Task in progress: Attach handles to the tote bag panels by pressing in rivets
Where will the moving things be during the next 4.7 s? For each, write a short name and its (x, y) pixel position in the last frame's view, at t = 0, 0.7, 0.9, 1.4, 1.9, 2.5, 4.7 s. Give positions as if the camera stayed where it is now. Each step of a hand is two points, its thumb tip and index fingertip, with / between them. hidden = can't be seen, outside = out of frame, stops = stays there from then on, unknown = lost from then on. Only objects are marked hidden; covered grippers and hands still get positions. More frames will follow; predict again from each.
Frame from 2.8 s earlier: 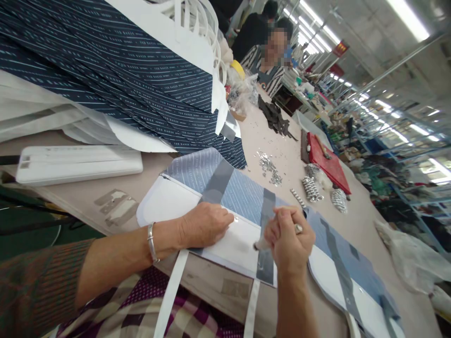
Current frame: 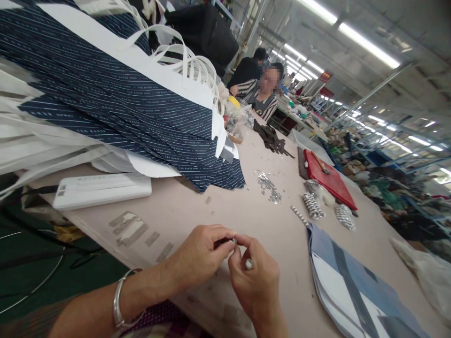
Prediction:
navy and white tote bag panel: (130, 80) (130, 80) (130, 80) (130, 81) (129, 77) (134, 79) (220, 290)
white-handled rivet pressing tool: (249, 266) (255, 214) (229, 178) (216, 145) (264, 143) (218, 149) hidden
left hand: (234, 244)/(249, 241) (220, 195)/(225, 198) (208, 177)/(208, 179) (192, 163)/(186, 160) (188, 160)/(187, 158) (189, 161)/(187, 159) (223, 241)/(229, 223)
right hand: (240, 249)/(235, 241) (236, 197)/(234, 206) (222, 169)/(220, 172) (194, 137)/(196, 136) (231, 129)/(231, 130) (196, 138)/(196, 133) unknown

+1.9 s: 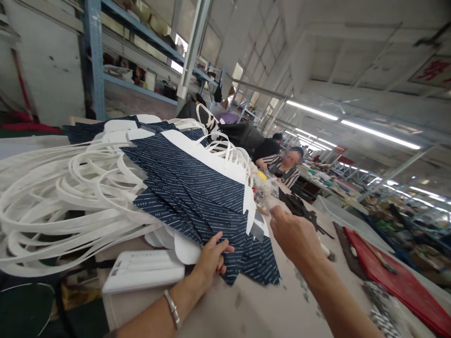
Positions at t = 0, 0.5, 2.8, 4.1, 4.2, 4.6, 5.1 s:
navy and white tote bag panel: (196, 169) (198, 170) outside outside outside outside outside
white-handled rivet pressing tool: (310, 241) (252, 226) hidden outside outside outside outside
left hand: (225, 240)/(221, 234) (225, 241)/(221, 235) outside outside outside outside outside
right hand: (272, 218)/(271, 218) (232, 213)/(232, 207) unknown

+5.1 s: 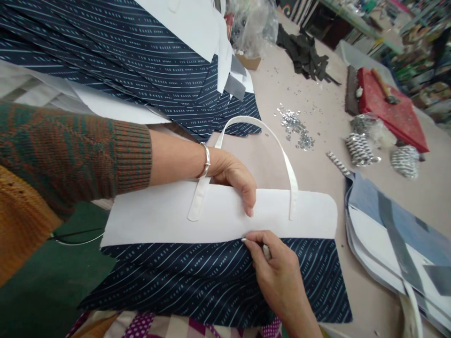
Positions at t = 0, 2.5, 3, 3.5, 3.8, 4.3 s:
navy and white tote bag panel: (225, 249) (248, 197) (245, 198) (241, 199) stops
white-handled rivet pressing tool: (269, 266) (293, 150) (293, 163) (292, 179) (282, 216) (280, 225)
right hand: (249, 240)/(244, 244) (288, 141)/(282, 139) (261, 138)/(266, 134) (276, 172)/(273, 183) (269, 204)/(264, 211) (263, 206)/(260, 212)

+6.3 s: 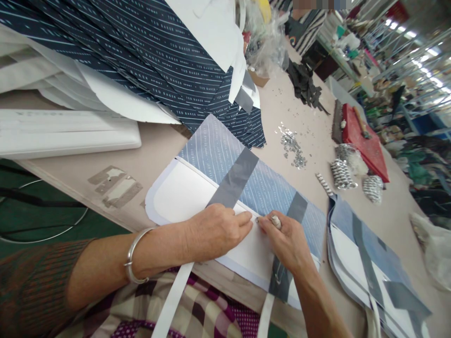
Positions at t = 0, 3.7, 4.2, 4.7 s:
white-handled rivet pressing tool: (277, 237) (289, 226) (245, 198) (304, 213)
right hand: (263, 218)/(270, 234) (281, 205)/(276, 224) (230, 182)/(243, 203) (312, 186)/(308, 212)

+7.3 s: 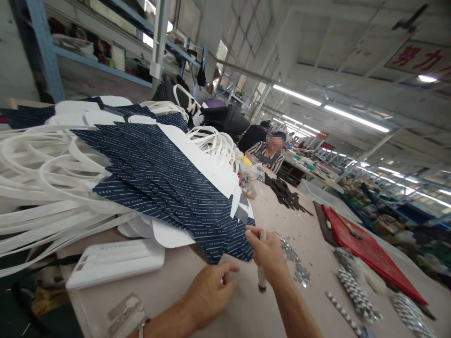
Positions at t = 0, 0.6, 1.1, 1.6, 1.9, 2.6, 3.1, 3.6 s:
navy and white tote bag panel: (173, 164) (167, 158) (204, 245) outside outside outside outside outside
white-handled rivet pressing tool: (262, 260) (229, 211) (405, 327) outside outside outside outside outside
left hand: (231, 285)/(239, 271) (230, 298)/(239, 289) unknown
right hand: (245, 223)/(243, 223) (218, 187)/(219, 191) (347, 271)/(333, 256) outside outside outside outside outside

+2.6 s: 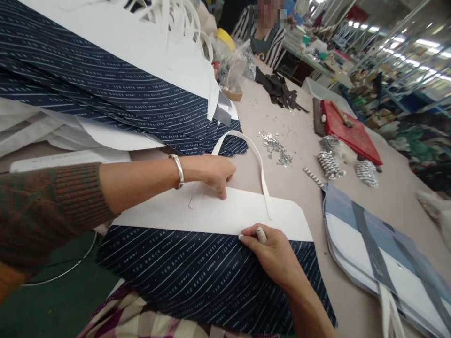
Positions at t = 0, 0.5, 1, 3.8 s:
navy and white tote bag panel: (211, 242) (210, 249) (211, 251) hidden
white-handled rivet pressing tool: (263, 238) (258, 241) (253, 244) (300, 181)
left hand: (224, 198)/(226, 184) (236, 213)/(230, 211) (237, 220)/(239, 224) unknown
right hand: (242, 236)/(241, 238) (239, 239)/(236, 242) (237, 239)/(237, 243) (280, 163)/(280, 172)

